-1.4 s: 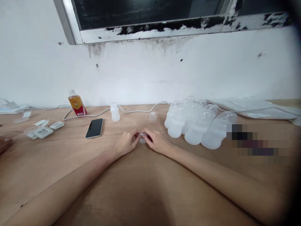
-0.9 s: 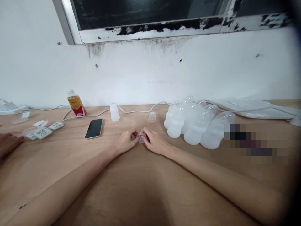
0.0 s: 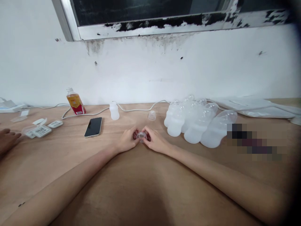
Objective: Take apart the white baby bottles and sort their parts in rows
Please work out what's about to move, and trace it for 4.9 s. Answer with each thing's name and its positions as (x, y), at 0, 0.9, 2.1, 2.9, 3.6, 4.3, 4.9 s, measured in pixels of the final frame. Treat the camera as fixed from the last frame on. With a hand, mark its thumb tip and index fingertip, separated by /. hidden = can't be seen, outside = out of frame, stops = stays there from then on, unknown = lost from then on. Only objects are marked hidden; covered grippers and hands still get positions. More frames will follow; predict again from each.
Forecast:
white baby bottle body: (114, 111) (114, 111) (136, 130) (136, 131) (135, 131) (137, 134) (126, 122)
white screw ring: (142, 136) (146, 128) (151, 126) (148, 130) (147, 129) (148, 132) (129, 114)
clear silicone nipple: (142, 135) (146, 127) (154, 126) hidden hidden hidden (132, 110)
left hand: (141, 138)/(140, 136) (119, 111)/(111, 106) (138, 137)/(136, 125) (138, 137)/(138, 126) (138, 137)/(136, 126) (137, 139)/(139, 128) (130, 125)/(125, 122)
right hand: (143, 138)/(141, 135) (144, 129)/(142, 123) (148, 131)/(149, 123) (147, 129)/(145, 127) (147, 125)/(147, 134) (146, 129)/(148, 136) (146, 117)/(145, 110)

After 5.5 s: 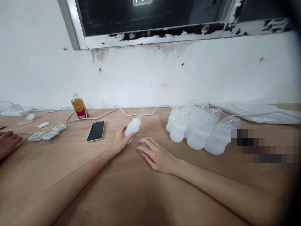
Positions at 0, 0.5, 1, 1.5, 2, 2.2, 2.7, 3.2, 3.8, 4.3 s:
white baby bottle body: (131, 129) (134, 131) (135, 132) (138, 138) (139, 141) (140, 141) (148, 122) (167, 124) stops
white screw ring: (137, 122) (140, 125) (143, 126) (148, 134) (149, 135) (150, 132) (148, 113) (168, 115) (171, 116) (171, 116)
clear silicone nipple: (140, 117) (144, 121) (146, 122) (151, 132) hidden hidden hidden hidden hidden hidden
clear dome cap: (142, 149) (154, 131) (154, 132) (154, 133) (155, 132) (155, 128) (147, 110) (169, 111) (172, 111) (172, 111)
left hand: (135, 133)/(132, 128) (137, 135)/(133, 129) (137, 136)/(134, 129) (140, 144)/(140, 132) (142, 145)/(141, 139) (143, 143)/(142, 137) (151, 130)/(148, 121) (167, 134)/(166, 123) (172, 140)/(169, 125) (134, 153)/(138, 140)
right hand: (145, 154)/(138, 152) (159, 128)/(156, 127) (159, 128)/(158, 128) (152, 134)/(152, 127) (153, 135)/(151, 128) (151, 132)/(148, 123) (133, 199)/(123, 175) (132, 199)/(123, 176) (133, 200)/(123, 176) (154, 163)/(143, 152)

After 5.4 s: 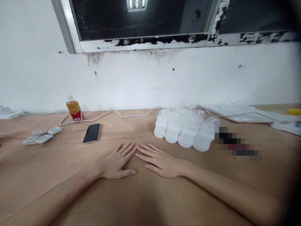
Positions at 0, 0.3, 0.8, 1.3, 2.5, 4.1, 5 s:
white baby bottle body: (160, 126) (160, 126) (160, 126) (160, 126) (132, 147) hidden (122, 146)
white screw ring: (162, 117) (162, 117) (162, 117) (162, 117) (136, 145) (131, 125) (128, 120)
clear dome cap: (163, 113) (163, 113) (163, 113) (163, 113) (139, 144) (151, 122) (151, 122)
left hand: (135, 172)/(139, 147) (133, 158)/(134, 137) (131, 154)/(132, 155) (130, 156)/(133, 155) (139, 152)/(137, 142) unknown
right hand: (147, 166)/(137, 152) (148, 150)/(148, 131) (149, 155)/(142, 152) (150, 155)/(141, 153) (135, 145)/(136, 144) (127, 124)/(130, 118) (130, 121)/(127, 109)

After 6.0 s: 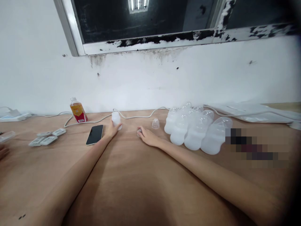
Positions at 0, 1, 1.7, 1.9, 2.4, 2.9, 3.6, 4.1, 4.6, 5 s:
white screw ring: (140, 132) (134, 127) stops
white baby bottle body: (170, 122) (170, 122) (170, 122) (170, 122) (156, 121) (144, 120) (129, 133) (126, 135) (136, 131) (143, 137)
white screw ring: hidden hidden hidden hidden hidden (148, 110) (137, 123) (138, 121) (143, 116) (149, 122)
clear dome cap: (174, 111) (174, 111) (174, 111) (174, 111) (163, 108) (150, 105) (141, 118) (141, 115) (145, 111) (151, 117)
left hand: (120, 123)/(116, 118) (133, 129)/(135, 122) (126, 115)/(119, 102) (121, 119)/(111, 107) (121, 122)/(111, 112) (136, 113)/(129, 100) (143, 122)/(141, 126) (136, 115)/(140, 130) (149, 114)/(147, 123) (155, 126)/(150, 126)
right hand: (139, 132)/(138, 131) (140, 126)/(141, 125) (150, 125)/(148, 117) (155, 123)/(153, 118) (158, 115)/(160, 106) (145, 109)/(148, 105) (135, 114)/(138, 118) (134, 112)/(136, 116) (139, 101)/(140, 108) (146, 94)/(151, 102)

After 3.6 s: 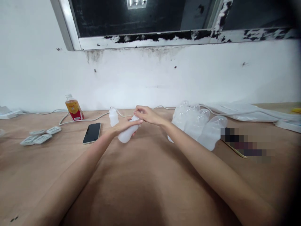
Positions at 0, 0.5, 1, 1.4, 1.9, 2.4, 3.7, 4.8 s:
white baby bottle body: (128, 131) (125, 132) (136, 129) (141, 135) (137, 133) (124, 141) (131, 149) (122, 118)
white screw ring: (135, 121) (137, 119) (143, 114) (148, 121) (143, 121) (124, 129) (144, 138) (141, 142)
clear silicone nipple: hidden hidden hidden (150, 115) (137, 120) (124, 125) hidden (141, 140)
clear dome cap: (140, 116) (141, 112) (145, 108) (150, 115) (145, 116) hidden (155, 121) (155, 121)
left hand: (142, 120)/(140, 124) (135, 113)/(139, 128) (148, 112)/(146, 121) (154, 124)/(149, 124) (149, 126)/(145, 125) (130, 129)/(129, 130) (142, 152)/(144, 149) (126, 117)/(120, 110)
right hand: (134, 112)/(137, 116) (133, 110)/(135, 114) (138, 99)/(139, 106) (146, 92)/(150, 100) (139, 105)/(147, 114) (142, 118)/(143, 115) (148, 143)/(138, 142) (140, 145)/(137, 137)

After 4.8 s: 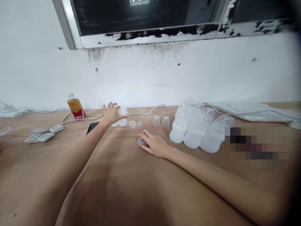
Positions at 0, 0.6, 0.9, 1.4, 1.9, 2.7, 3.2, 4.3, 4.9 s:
white screw ring: (142, 141) (144, 142) (139, 139) (139, 132) (133, 128) (134, 126) (139, 123) stops
clear silicone nipple: (142, 139) (146, 138) (140, 135) (139, 130) (146, 124) hidden hidden (151, 124) (151, 124)
white baby bottle with cap: (179, 129) (179, 129) (179, 129) (179, 129) (179, 129) (179, 129) (179, 129) (178, 130) (138, 143)
left hand: (127, 116)/(121, 109) (123, 120)/(119, 108) (133, 125)/(136, 117) (143, 139)/(140, 126) (135, 135)/(137, 131) (131, 131)/(133, 125) (135, 130)/(139, 123) (133, 137)/(138, 134) (144, 147)/(141, 137)
right hand: (141, 145)/(137, 137) (141, 140)/(145, 138) (137, 132)/(140, 138) (136, 128)/(141, 135) (146, 122)/(148, 120) (138, 127)/(138, 126) (147, 123)/(145, 120) (164, 114)/(171, 106) (140, 137)/(138, 136)

